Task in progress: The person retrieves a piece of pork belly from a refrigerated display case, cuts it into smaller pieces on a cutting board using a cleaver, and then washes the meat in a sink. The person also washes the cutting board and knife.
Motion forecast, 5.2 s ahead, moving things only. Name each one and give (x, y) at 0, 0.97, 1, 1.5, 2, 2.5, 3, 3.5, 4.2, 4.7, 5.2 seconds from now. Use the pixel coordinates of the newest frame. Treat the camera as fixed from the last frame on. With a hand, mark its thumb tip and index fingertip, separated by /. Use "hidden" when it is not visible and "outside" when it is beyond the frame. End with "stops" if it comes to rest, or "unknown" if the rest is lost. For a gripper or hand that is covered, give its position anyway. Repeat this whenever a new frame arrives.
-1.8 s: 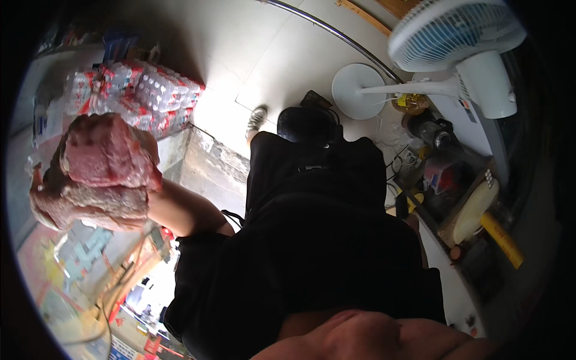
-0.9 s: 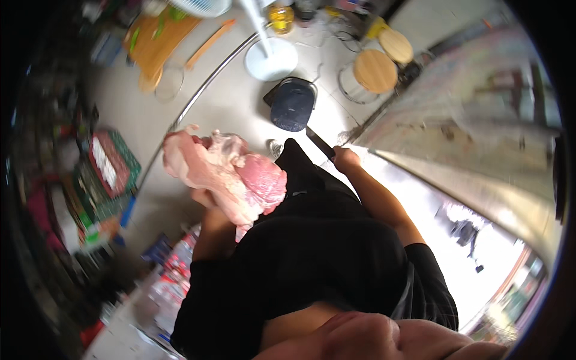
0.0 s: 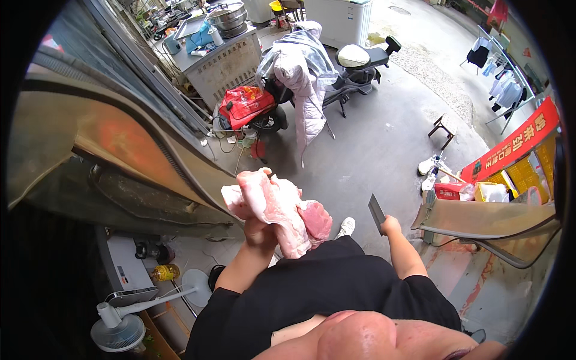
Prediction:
piece of raw pork belly: (279, 209) (407, 36) (407, 35) (403, 21) (387, 17) (363, 18) (322, 9) (280, 10) (256, 1) outside outside
cleaver with wooden handle: (377, 213) (442, 171) (443, 165) (455, 96) (427, 44) (362, 16) (323, 2) outside outside outside outside
left hand: (267, 214)/(270, 170) (402, 34)/(404, 34) (405, 34)/(407, 34) (403, 19)/(401, 19) (386, 16)/(382, 17) (363, 16)/(357, 19) (321, 7)/(316, 11) (278, 8)/(275, 12) outside/(253, 2) outside outside
right hand: (384, 226)/(386, 222) (438, 179)/(439, 180) (440, 180)/(441, 181) (458, 101)/(459, 102) (433, 46)/(435, 46) (368, 16)/(366, 17) (328, 3)/(328, 3) outside outside outside outside

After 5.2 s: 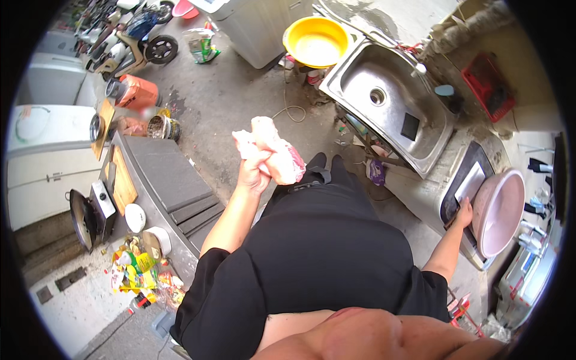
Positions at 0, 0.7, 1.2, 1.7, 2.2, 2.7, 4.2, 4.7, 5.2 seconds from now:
piece of raw pork belly: (270, 151) (189, 165) (184, 200) (122, 184) (100, 182) (100, 167) (171, 70) (238, 61) (291, 47)
stainless steel bowl: hidden hidden (93, 130) (93, 130) (93, 130) (93, 130) (122, 201) (274, 168) (385, 94)
left hand: (267, 155)/(265, 137) (195, 165)/(189, 162) (189, 205)/(187, 206) (126, 190)/(128, 191) (98, 191)/(104, 198) (99, 172)/(106, 182) (177, 64)/(197, 75) (239, 54)/(265, 57) (281, 47)/(297, 44)
right hand: (468, 197)/(464, 200) (327, 67)/(327, 67) (220, 78)/(222, 77) (194, 74)/(198, 73) (188, 48)/(192, 47) (110, 116)/(107, 115) (115, 183)/(114, 186) (254, 176)/(257, 179) (374, 112)/(374, 109)

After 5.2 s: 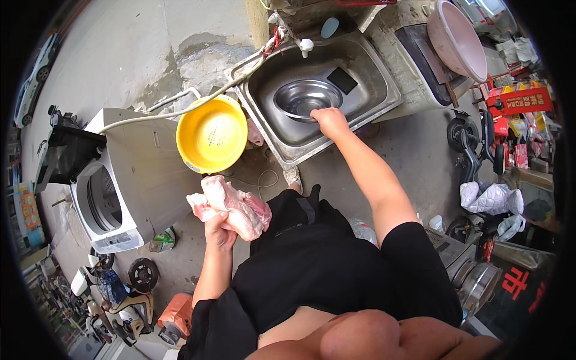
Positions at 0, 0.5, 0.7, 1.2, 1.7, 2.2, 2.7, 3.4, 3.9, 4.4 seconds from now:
piece of raw pork belly: (231, 207) (234, 178) (237, 162) (246, 160) (255, 157) (264, 149) (281, 120) (287, 93) (287, 93) (290, 99)
stainless steel bowl: (308, 99) (294, 89) (294, 89) (294, 89) (302, 98) (324, 84) (306, 100) (295, 98) stops
white faucet knob: (306, 45) (306, 45) (294, 46) stops
left hand: (225, 215)/(219, 185) (230, 191)/(223, 172) (237, 175)/(225, 158) unknown
right hand: (318, 118)/(315, 116) (305, 98)/(311, 88) (293, 58)/(303, 47) (319, 81)/(328, 77) (327, 106)/(329, 109) (342, 85)/(339, 73) (330, 98)/(329, 95) (303, 78)/(298, 77) (305, 66)/(296, 76) (302, 96)/(306, 91)

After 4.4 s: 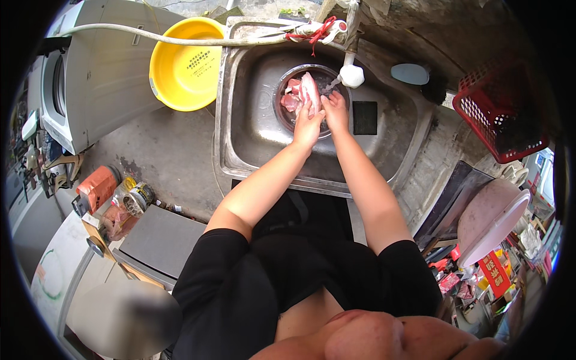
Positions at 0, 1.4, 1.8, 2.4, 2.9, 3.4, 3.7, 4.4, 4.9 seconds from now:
piece of raw pork belly: (303, 95) (303, 103) (310, 112) stops
left hand: (318, 109)/(311, 100) (270, 144)/(275, 142) (216, 161)/(222, 158) (138, 228)/(140, 226) (135, 249)/(136, 247) (122, 247)/(123, 243) (122, 249)/(123, 246) (156, 279)/(159, 284) (164, 286)/(163, 287)
right hand: (321, 97)/(332, 92) (309, 114)/(305, 92) (325, 111)/(328, 95) (192, 106)/(192, 100) (96, 154)/(95, 151) (79, 162)/(78, 158) (81, 181)/(78, 180) (123, 252)/(123, 254) (127, 252)/(126, 252)

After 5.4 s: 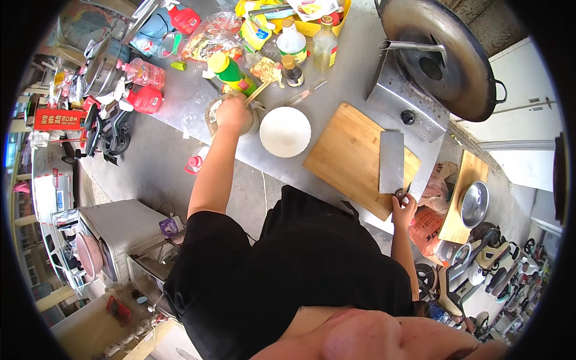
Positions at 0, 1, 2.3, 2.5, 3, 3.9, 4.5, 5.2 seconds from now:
pair of wooden chopsticks: (251, 97) (243, 112) stops
wooden cutting board: (360, 160) (361, 160) (342, 212) (249, 230) (180, 258) (142, 219) (130, 194) (107, 150)
cleaver with wooden handle: (392, 165) (403, 168) (400, 222) (244, 211) (152, 213) (134, 156) (130, 149) (91, 123)
left hand: (243, 108)/(242, 103) (344, 167)/(334, 140) (285, 221)/(294, 215) (224, 263)/(223, 250) (186, 297)/(183, 289) (140, 237)/(142, 234) (126, 207)/(127, 205) (104, 161)/(104, 159)
right hand: (395, 199)/(406, 195) (398, 197)/(406, 197) (408, 242)/(406, 232) (292, 231)/(289, 221) (179, 221)/(179, 216) (156, 167)/(161, 166) (149, 166)/(156, 158) (109, 141)/(109, 129)

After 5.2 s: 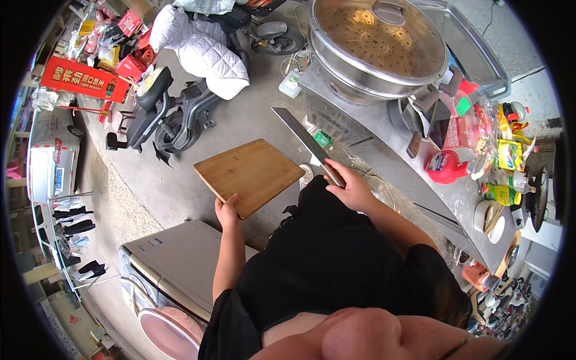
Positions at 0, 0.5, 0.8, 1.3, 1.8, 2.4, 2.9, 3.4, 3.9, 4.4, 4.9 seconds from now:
wooden cutting board: (249, 176) (229, 78) (248, 31) (284, 1) outside (284, 2) outside (301, 0) outside (303, 1) (296, 7)
cleaver with wooden handle: (301, 135) (265, 42) outside outside outside (490, 4) outside outside outside outside outside
left hand: (235, 194)/(229, 188) (214, 88)/(211, 84) (231, 36)/(233, 31) outside outside outside outside outside outside outside (281, 1)/(281, 1)
right hand: (329, 188)/(328, 160) (263, 68)/(274, 53) (254, 7)/outside outside outside (473, 1)/(482, 8) outside outside outside outside outside

